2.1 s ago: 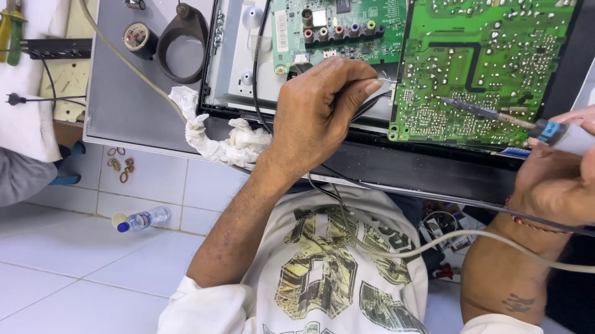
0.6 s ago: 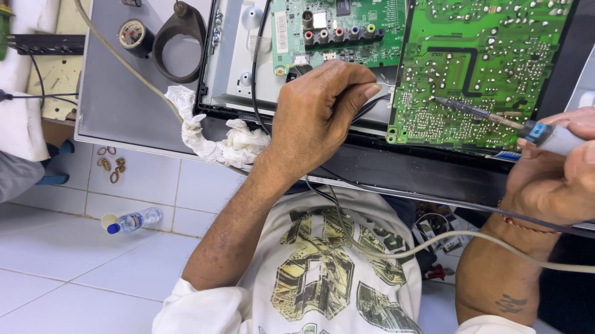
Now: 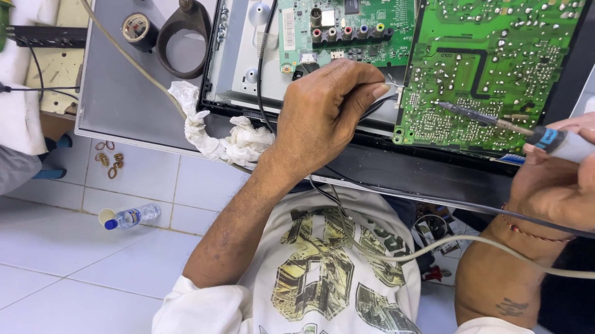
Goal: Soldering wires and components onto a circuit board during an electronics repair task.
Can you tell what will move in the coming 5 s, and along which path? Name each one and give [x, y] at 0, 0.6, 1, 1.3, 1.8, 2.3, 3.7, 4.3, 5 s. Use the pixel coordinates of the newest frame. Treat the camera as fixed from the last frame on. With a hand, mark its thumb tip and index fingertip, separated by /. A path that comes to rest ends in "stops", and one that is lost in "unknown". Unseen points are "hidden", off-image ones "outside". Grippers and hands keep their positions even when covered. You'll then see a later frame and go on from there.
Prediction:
soldering iron with grey-blue handle: [536, 135] [525, 135] [522, 134] [524, 133] [525, 130] [547, 111] [536, 111] [536, 110] [579, 113]
right hand: [589, 157]/[576, 129] [580, 154]/[566, 132] [578, 153]/[563, 132] [578, 154]/[565, 131] [578, 152]/[564, 127] outside/[577, 106] outside/[573, 96] outside/[577, 100] outside

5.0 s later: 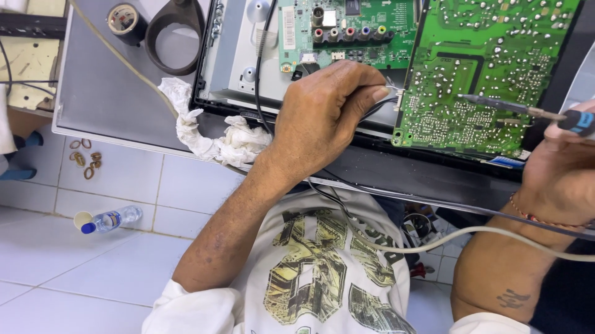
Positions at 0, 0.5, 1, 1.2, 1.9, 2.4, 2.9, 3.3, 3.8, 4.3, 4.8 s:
soldering iron with grey-blue handle: [563, 119] [557, 131] [545, 130] [543, 126] [541, 127] [542, 128] [543, 128] [550, 127] [551, 111] [550, 110] [558, 110]
short piece of solder wire: [391, 86] [418, 86] [445, 101] [455, 101] [471, 100] [464, 101] [464, 102] [463, 104] [453, 100] [434, 102] [433, 102]
left hand: [382, 92]/[382, 90] [408, 88]/[402, 93] [429, 104]/[426, 94] [441, 101]/[434, 94] [461, 102]/[446, 91] [452, 103]/[440, 92] [452, 103]/[439, 96] [450, 106]/[436, 98] [443, 104]/[425, 98] [426, 103]/[414, 101] [425, 103]/[414, 101]
right hand: outside/[593, 118] outside/[586, 130] outside/[584, 130] outside/[587, 125] [594, 146]/[577, 131] outside/[580, 133] outside/[581, 133] outside/[586, 128] outside/[592, 115] stops

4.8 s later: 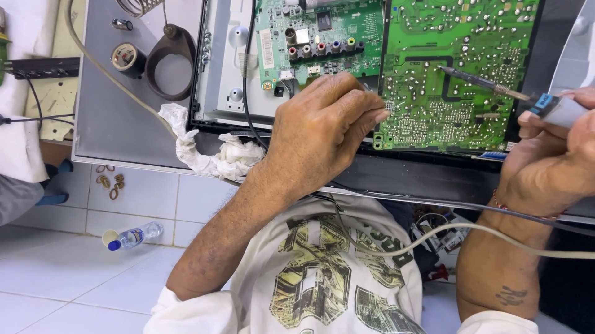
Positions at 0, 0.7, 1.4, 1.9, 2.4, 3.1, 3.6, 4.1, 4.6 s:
soldering iron with grey-blue handle: [535, 101] [536, 92] [531, 63] [509, 69] [506, 69] stops
short piece of solder wire: [392, 108] [371, 91] [379, 65] [387, 64] [384, 64] [386, 62] [386, 61] [386, 61] [375, 67]
left hand: [384, 109]/[376, 108] [356, 98]/[353, 95] [366, 70]/[362, 70] [376, 69]/[363, 83] [373, 68]/[358, 83] [371, 65]/[354, 86] [373, 66]/[349, 87] [371, 66]/[348, 88] [361, 73]/[345, 93]
right hand: [586, 117]/[571, 100] outside/[538, 111] [588, 78]/[536, 81] [566, 69]/[549, 53] [563, 66]/[543, 52] stops

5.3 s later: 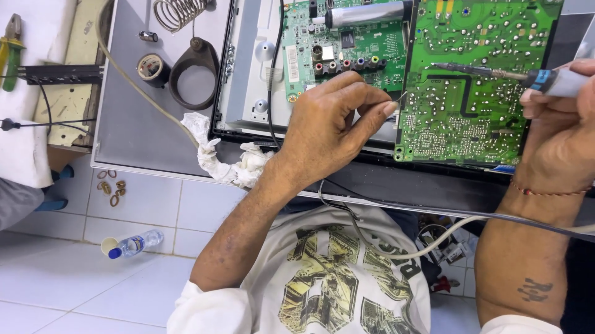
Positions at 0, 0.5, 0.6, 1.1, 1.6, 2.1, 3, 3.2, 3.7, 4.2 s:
soldering iron with grey-blue handle: [531, 79] [524, 80] [524, 79] [542, 81] [534, 96] [521, 102] [512, 105] [512, 105] [518, 105] [516, 120]
short piece of solder wire: [402, 97] [403, 101] [403, 101] [402, 100] [399, 98] [404, 103] [402, 103] [402, 103] [398, 102] [399, 111]
left hand: [391, 110]/[391, 105] [392, 111]/[389, 106] [392, 111]/[390, 106] [390, 112]/[391, 107] [386, 111]/[387, 108] [388, 111]/[388, 105] [387, 110]/[384, 108] [390, 111]/[387, 111] [385, 108]/[382, 100] [387, 117]/[383, 117]
right hand: [590, 83]/[569, 70] [584, 84]/[561, 74] [583, 83]/[562, 71] outside/[580, 72] [594, 97]/[566, 82] [575, 105]/[556, 90] [568, 104]/[548, 95] [568, 103]/[548, 96] [569, 104]/[551, 90] [568, 126]/[554, 109]

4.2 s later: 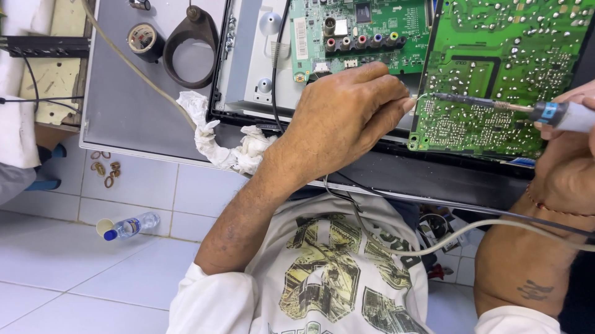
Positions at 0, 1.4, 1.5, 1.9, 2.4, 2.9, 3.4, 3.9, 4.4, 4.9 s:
soldering iron with grey-blue handle: [536, 110] [527, 111] [528, 111] [526, 110] [525, 111] [527, 110] [531, 107] [552, 102] [548, 102] [540, 102]
short piece of solder wire: [421, 96] [422, 94] [423, 94] [423, 94] [423, 94] [420, 82] [415, 85] [416, 87] [426, 85] [431, 83]
left hand: [408, 102]/[401, 102] [412, 93]/[393, 104] [409, 92]/[391, 103] [411, 93]/[393, 104] [413, 95]/[391, 106] [404, 95]/[403, 96] [400, 99]/[402, 95] [398, 98]/[399, 95] [406, 90]/[401, 89] [416, 83]/[389, 92]
right hand: [593, 118]/[579, 99] [586, 119]/[569, 103] [588, 120]/[569, 102] [591, 117]/[570, 105] [582, 117]/[572, 105] [585, 117]/[570, 102] [586, 116]/[571, 96] [563, 118]/[552, 127] [568, 99]/[571, 100] outside/[581, 93]

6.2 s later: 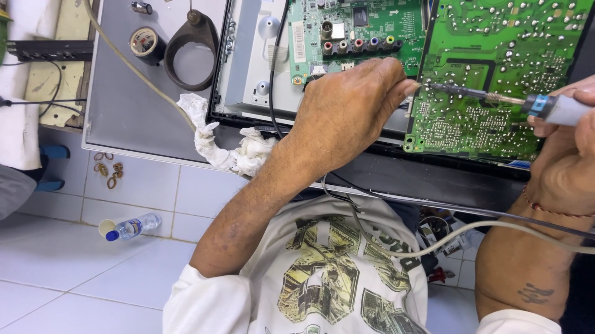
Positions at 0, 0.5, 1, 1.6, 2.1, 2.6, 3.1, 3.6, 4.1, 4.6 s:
soldering iron with grey-blue handle: [529, 104] [531, 104] [531, 104] [552, 102] [547, 102] [539, 108] stops
left hand: [412, 87]/[386, 93] [407, 87]/[384, 93] [407, 88]/[384, 94] [406, 88]/[383, 95] [405, 87]/[384, 94] [405, 96]/[389, 101] stops
right hand: [584, 113]/[571, 95] [590, 115]/[573, 95] [587, 115]/[574, 93] outside/[557, 118] outside/[570, 110] outside/[582, 98] stops

